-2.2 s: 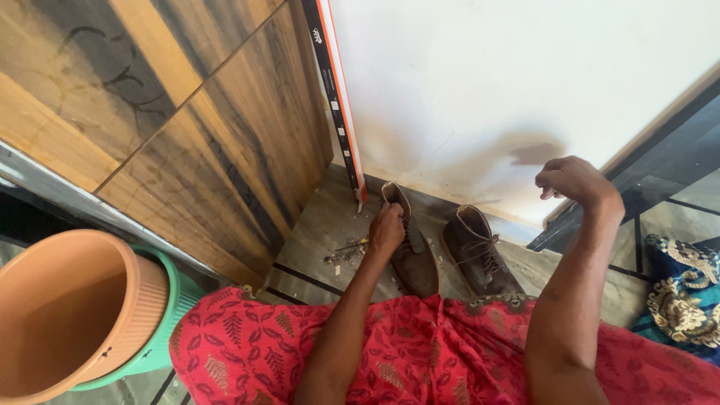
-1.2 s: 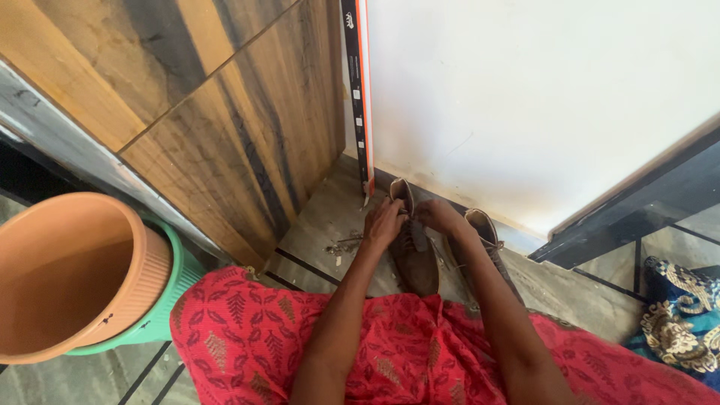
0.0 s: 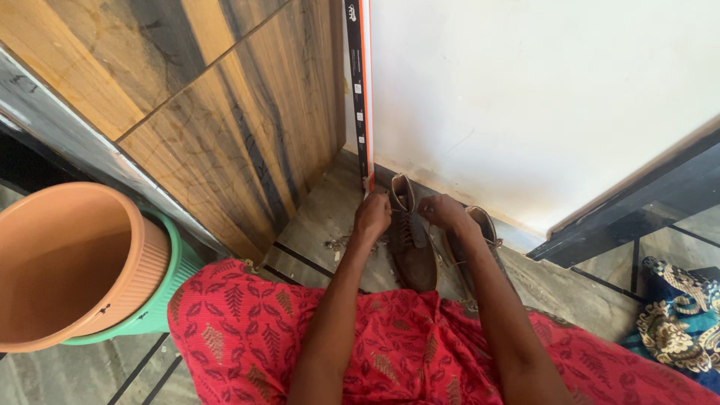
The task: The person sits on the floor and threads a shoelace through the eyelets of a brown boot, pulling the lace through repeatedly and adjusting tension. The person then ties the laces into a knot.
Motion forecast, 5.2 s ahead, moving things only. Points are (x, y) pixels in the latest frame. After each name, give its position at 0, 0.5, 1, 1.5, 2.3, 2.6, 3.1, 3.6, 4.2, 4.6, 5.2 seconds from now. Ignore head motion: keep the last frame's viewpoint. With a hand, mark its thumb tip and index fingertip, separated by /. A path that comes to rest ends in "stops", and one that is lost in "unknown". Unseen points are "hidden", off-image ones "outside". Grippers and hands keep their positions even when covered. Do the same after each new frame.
left hand: (386, 208)/(387, 209) (382, 209)/(382, 210) (383, 211)/(383, 213) (402, 228)/(396, 227) (415, 213)/(407, 210) (418, 214)/(412, 216) (395, 195)/(401, 195) (395, 191)/(395, 195) (375, 200)/(365, 201) (389, 201)/(393, 198) (417, 213)/(411, 208)
right hand: (424, 212)/(420, 210) (429, 208)/(424, 209) (433, 215)/(429, 216) (425, 222)/(423, 226) (415, 215)/(407, 214) (414, 206)/(403, 201) (411, 210)/(403, 204) (410, 210)/(403, 199) (417, 213)/(412, 210) (424, 214)/(416, 211) (423, 208)/(417, 204)

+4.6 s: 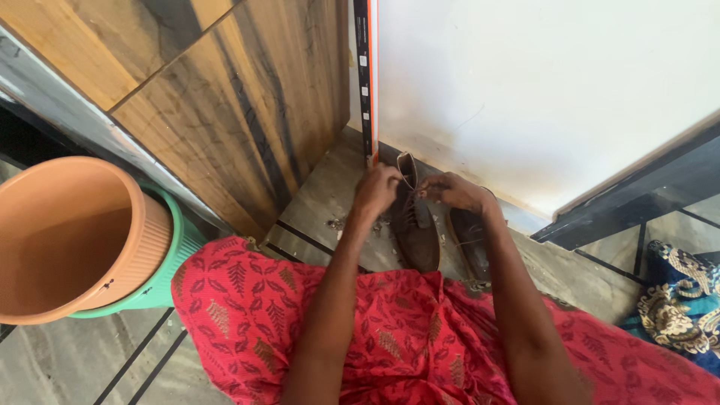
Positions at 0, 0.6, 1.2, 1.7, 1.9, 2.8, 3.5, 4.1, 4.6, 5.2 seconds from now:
left hand: (393, 183)/(397, 180) (422, 195)/(415, 190) (411, 187)/(413, 188) (412, 177)/(408, 180) (397, 168)/(394, 173) (365, 182)/(367, 181) (358, 179)/(360, 180) (400, 185)/(401, 179) (411, 197)/(405, 188) (412, 194)/(405, 191)
right hand: (429, 197)/(420, 193) (428, 190)/(421, 186) (427, 194)/(420, 187) (430, 196)/(422, 191) (433, 196)/(425, 190) (454, 203)/(447, 200) (454, 200)/(446, 198) (429, 193)/(426, 190) (425, 205)/(418, 204) (426, 201)/(424, 203)

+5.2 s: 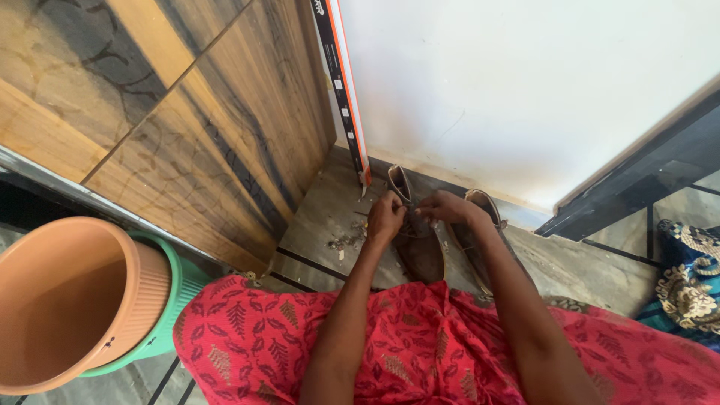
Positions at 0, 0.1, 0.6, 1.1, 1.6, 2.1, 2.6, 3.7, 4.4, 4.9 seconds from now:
left hand: (405, 207)/(398, 204) (404, 206)/(398, 202) (394, 204)/(396, 205) (392, 209)/(392, 208) (399, 207)/(396, 208) (403, 201)/(406, 202) (408, 208)/(409, 204) (406, 206)/(407, 200) (406, 207)/(403, 207) (400, 208)/(398, 188)
right hand: (420, 212)/(418, 214) (421, 209)/(422, 212) (425, 206)/(425, 207) (436, 209)/(433, 209) (434, 192)/(428, 193) (422, 195)/(416, 196) (416, 203)/(408, 198) stops

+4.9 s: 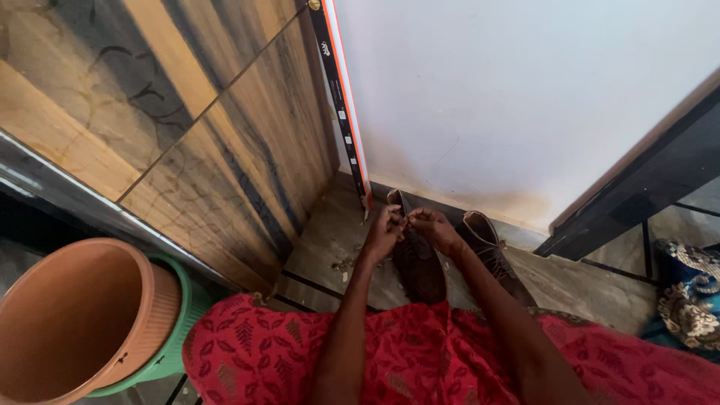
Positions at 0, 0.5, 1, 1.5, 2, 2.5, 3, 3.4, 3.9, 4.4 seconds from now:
left hand: (401, 228)/(398, 209) (404, 230)/(405, 213) (406, 232)/(404, 211) (404, 227)/(401, 211) (396, 226)/(397, 221) (399, 225)/(395, 215) (393, 227)/(387, 217) (382, 220)/(374, 214) stops
right hand: (413, 221)/(410, 219) (411, 227)/(408, 225) (412, 227)/(407, 225) (409, 232)/(407, 229) (406, 233)/(403, 227) (408, 231)/(405, 227) (408, 240)/(406, 233) (416, 238)/(415, 232) (419, 240)/(418, 236) (422, 242)/(419, 238)

